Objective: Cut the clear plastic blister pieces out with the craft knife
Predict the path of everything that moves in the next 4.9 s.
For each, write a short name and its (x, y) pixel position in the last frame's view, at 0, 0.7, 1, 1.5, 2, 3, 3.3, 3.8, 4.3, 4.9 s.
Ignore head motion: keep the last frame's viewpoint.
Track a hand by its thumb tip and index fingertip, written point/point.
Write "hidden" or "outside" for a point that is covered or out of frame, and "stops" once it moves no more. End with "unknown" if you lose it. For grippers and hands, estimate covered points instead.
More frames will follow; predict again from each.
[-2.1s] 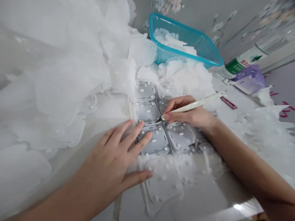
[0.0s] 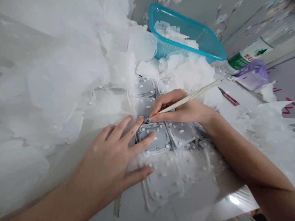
craft knife with long pale handle: (187, 99) (190, 102) (195, 100) (195, 99) (188, 101) (188, 101) (190, 103) (212, 103) (213, 145) (227, 159)
left hand: (153, 164)/(154, 136) (153, 163)/(153, 137) (153, 165)/(154, 137) (153, 164)/(154, 136) (152, 163)/(154, 136) (151, 164)/(153, 137) (152, 164)/(153, 137) (150, 165)/(147, 128) (150, 156)/(146, 117) (151, 153)/(146, 118)
right hand: (154, 125)/(154, 121) (153, 126)/(152, 125) (155, 126)/(155, 124) (156, 122)/(157, 122) (152, 125)/(152, 124) (152, 126)/(152, 124) (152, 126)/(153, 125) (161, 121)/(166, 120) (171, 156)/(169, 152) (173, 163)/(169, 163)

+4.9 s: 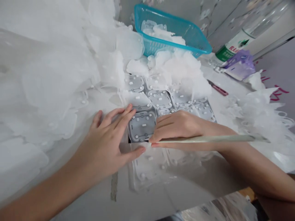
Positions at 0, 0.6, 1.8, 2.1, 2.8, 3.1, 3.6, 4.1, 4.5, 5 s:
craft knife with long pale handle: (203, 139) (202, 124) (213, 127) (201, 118) (200, 134) (198, 138) (214, 158) (218, 150) (220, 137) (198, 131)
left hand: (142, 145)/(136, 113) (139, 146)/(145, 129) (140, 142)/(144, 124) (137, 142)/(147, 126) (134, 147)/(150, 134) (133, 146)/(151, 133) (133, 146)/(148, 121) (133, 146)/(148, 129) (136, 144)/(148, 127) (146, 147)/(153, 133)
right hand: (157, 148)/(157, 150) (159, 141)/(159, 141) (167, 139)/(168, 144) (163, 129)/(167, 130) (159, 119)/(159, 121) (159, 120)/(158, 124) (164, 134)/(167, 141) (162, 128)/(166, 135) (166, 129)/(170, 133) (158, 119)/(159, 121)

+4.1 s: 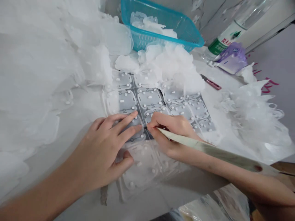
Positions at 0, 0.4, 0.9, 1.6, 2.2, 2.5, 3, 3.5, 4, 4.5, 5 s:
craft knife with long pale handle: (207, 149) (210, 134) (188, 129) (201, 118) (202, 93) (172, 123) (163, 111) (168, 167) (158, 174) (171, 196) (185, 180)
left hand: (124, 148)/(139, 129) (127, 145)/(139, 127) (138, 148)/(145, 133) (119, 136)/(129, 126) (128, 136)/(126, 110) (134, 133)/(129, 108) (123, 141)/(122, 117) (125, 141)/(122, 116) (117, 133)/(123, 116) (117, 127)/(123, 116) (117, 132)/(122, 116)
right hand: (153, 127)/(156, 135) (157, 128)/(161, 133) (149, 118)/(149, 121) (158, 110)/(162, 112) (171, 86)/(177, 83) (123, 122)/(132, 122) (132, 112)/(140, 112) (131, 137)/(133, 144) (127, 139)/(128, 150) (131, 155)/(133, 163) (136, 148)/(137, 158)

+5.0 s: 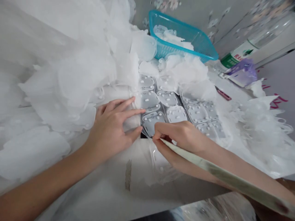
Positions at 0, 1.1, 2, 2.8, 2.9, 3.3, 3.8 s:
craft knife with long pale handle: (210, 167) (207, 166) (205, 164) (208, 118) (204, 118) (192, 91) (206, 95)
clear plastic blister sheet: (169, 127) (169, 127) (169, 127) (169, 126) (169, 125) (171, 112) (170, 111)
left hand: (140, 125)/(144, 113) (144, 126)/(143, 113) (141, 129)/(137, 117) (161, 150)/(158, 124) (161, 148)/(156, 117) (152, 120)/(155, 101) (155, 136)/(152, 104)
right hand: (160, 140)/(163, 147) (156, 137)/(159, 142) (156, 139)/(157, 143) (178, 97)/(181, 100) (176, 95)/(180, 98) (176, 71)/(180, 72) (168, 101)/(170, 100)

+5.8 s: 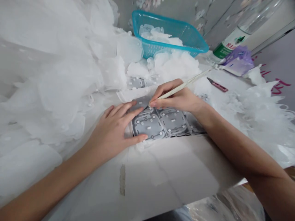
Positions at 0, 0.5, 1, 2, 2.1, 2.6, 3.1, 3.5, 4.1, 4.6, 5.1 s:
craft knife with long pale handle: (179, 88) (171, 96) (183, 89) (192, 126) (193, 128) (205, 129) (197, 124) (205, 119) (194, 129) (206, 127) (196, 127)
left hand: (148, 135)/(142, 109) (147, 135)/(141, 112) (147, 134)/(142, 109) (147, 140)/(147, 118) stops
right hand: (150, 108)/(152, 106) (143, 117)/(143, 116) (155, 113)/(157, 113) (157, 140)/(159, 140) (156, 142)/(159, 142) (163, 142)/(164, 146) (161, 140)/(163, 140) (165, 136)/(166, 137) (156, 143)/(157, 143) (164, 140)/(167, 143) (158, 141)/(160, 141)

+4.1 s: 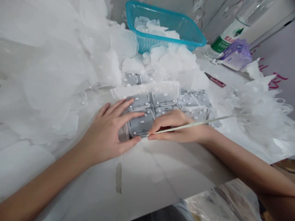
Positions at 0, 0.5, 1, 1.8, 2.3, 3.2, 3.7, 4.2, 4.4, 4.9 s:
craft knife with long pale handle: (190, 125) (202, 123) (192, 123) (200, 104) (199, 120) (202, 122) (200, 124) (199, 123) (200, 132) (202, 118)
right hand: (151, 140)/(153, 140) (160, 138)/(163, 140) (154, 138)/(156, 138) (158, 109)/(166, 111) (158, 112)/(164, 120) (157, 113)/(165, 120) (156, 114)/(164, 121) (157, 113)/(164, 121) (158, 117)/(165, 125) (159, 113)/(166, 119)

